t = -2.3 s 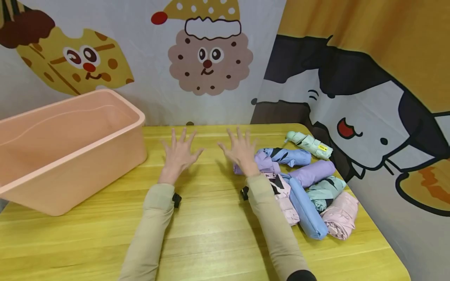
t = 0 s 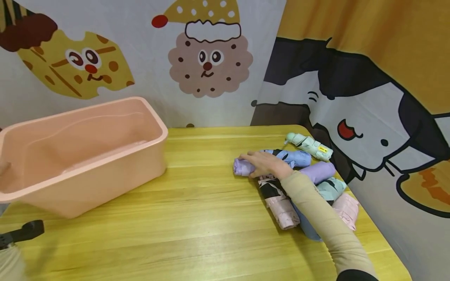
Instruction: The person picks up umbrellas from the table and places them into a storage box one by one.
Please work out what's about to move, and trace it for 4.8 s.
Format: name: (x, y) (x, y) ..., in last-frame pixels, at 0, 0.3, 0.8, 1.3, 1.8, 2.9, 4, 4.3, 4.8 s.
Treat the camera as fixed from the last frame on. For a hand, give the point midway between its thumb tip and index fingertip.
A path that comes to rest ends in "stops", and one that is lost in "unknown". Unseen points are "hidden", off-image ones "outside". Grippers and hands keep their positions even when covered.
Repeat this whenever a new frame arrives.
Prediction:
pink plastic storage box: hidden hidden (128, 163) (154, 169) (174, 177) (183, 183) stops
lavender folded umbrella: (255, 166) (255, 167) (255, 163) (256, 160) (260, 152) (264, 119) (209, 116) (187, 129) (162, 151)
right hand: (245, 169) (245, 167) (245, 163) (247, 156) (252, 144) (260, 115) (202, 117) (180, 132) (146, 164)

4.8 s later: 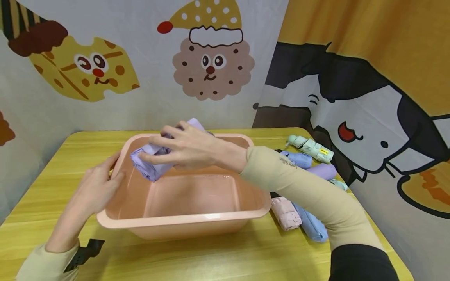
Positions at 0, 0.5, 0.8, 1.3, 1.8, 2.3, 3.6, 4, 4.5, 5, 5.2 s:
lavender folded umbrella: (167, 150) (161, 165) (154, 179) (155, 188) (154, 190) (155, 192) (162, 196) stops
right hand: (152, 163) (149, 180) (145, 197) (148, 206) (148, 207) (149, 208) (167, 141) (205, 124) (256, 129) (274, 145) (275, 151)

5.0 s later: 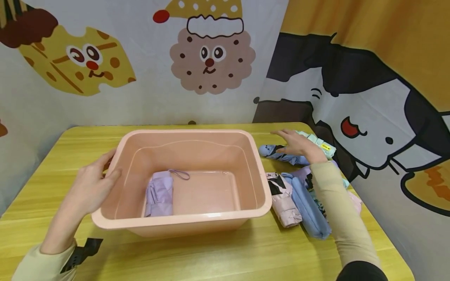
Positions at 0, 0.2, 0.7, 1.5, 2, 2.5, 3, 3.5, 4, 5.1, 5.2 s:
blue and black folded umbrella: (285, 155) (285, 155) (287, 154) (286, 154) (285, 153) (285, 152) (284, 147) (282, 142) (279, 134) (269, 122) (266, 121)
right hand: (275, 141) (276, 147) (278, 153) (279, 153) (278, 152) (278, 150) (276, 146) (274, 141) (271, 134) (262, 122) (259, 121)

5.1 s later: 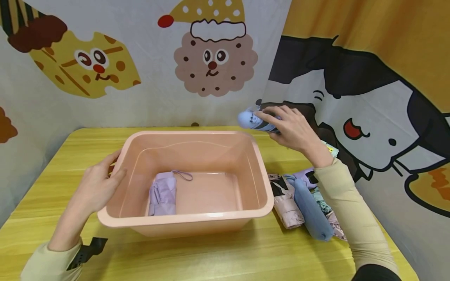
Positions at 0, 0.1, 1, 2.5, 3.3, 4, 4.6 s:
blue and black folded umbrella: (271, 123) (268, 122) (254, 120) (198, 131) (175, 152) (164, 167) (159, 178)
right hand: (264, 123) (261, 122) (243, 122) (186, 140) (160, 169) (154, 181) (149, 195)

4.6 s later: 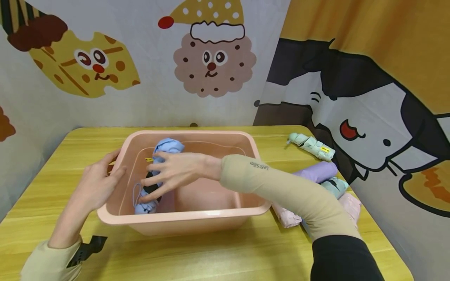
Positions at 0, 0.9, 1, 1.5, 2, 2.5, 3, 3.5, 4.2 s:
blue and black folded umbrella: (159, 176) (156, 181) (156, 181) (156, 181) (154, 187) stops
right hand: (149, 194) (151, 202) (150, 202) (149, 200) (146, 187) (148, 179) (162, 162) (189, 130) (266, 102)

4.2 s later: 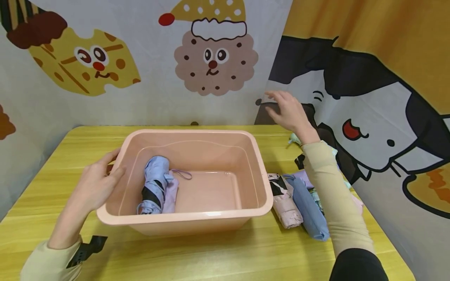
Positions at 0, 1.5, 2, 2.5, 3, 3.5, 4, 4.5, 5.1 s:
mint green folded umbrella with yellow tag: (297, 139) (312, 144) (312, 145) (312, 146) (312, 146) (309, 146) (306, 143) (304, 136) (299, 125)
right hand: (268, 101) (307, 140) (305, 143) (304, 144) (303, 145) (301, 144) (299, 141) (297, 135) (293, 125)

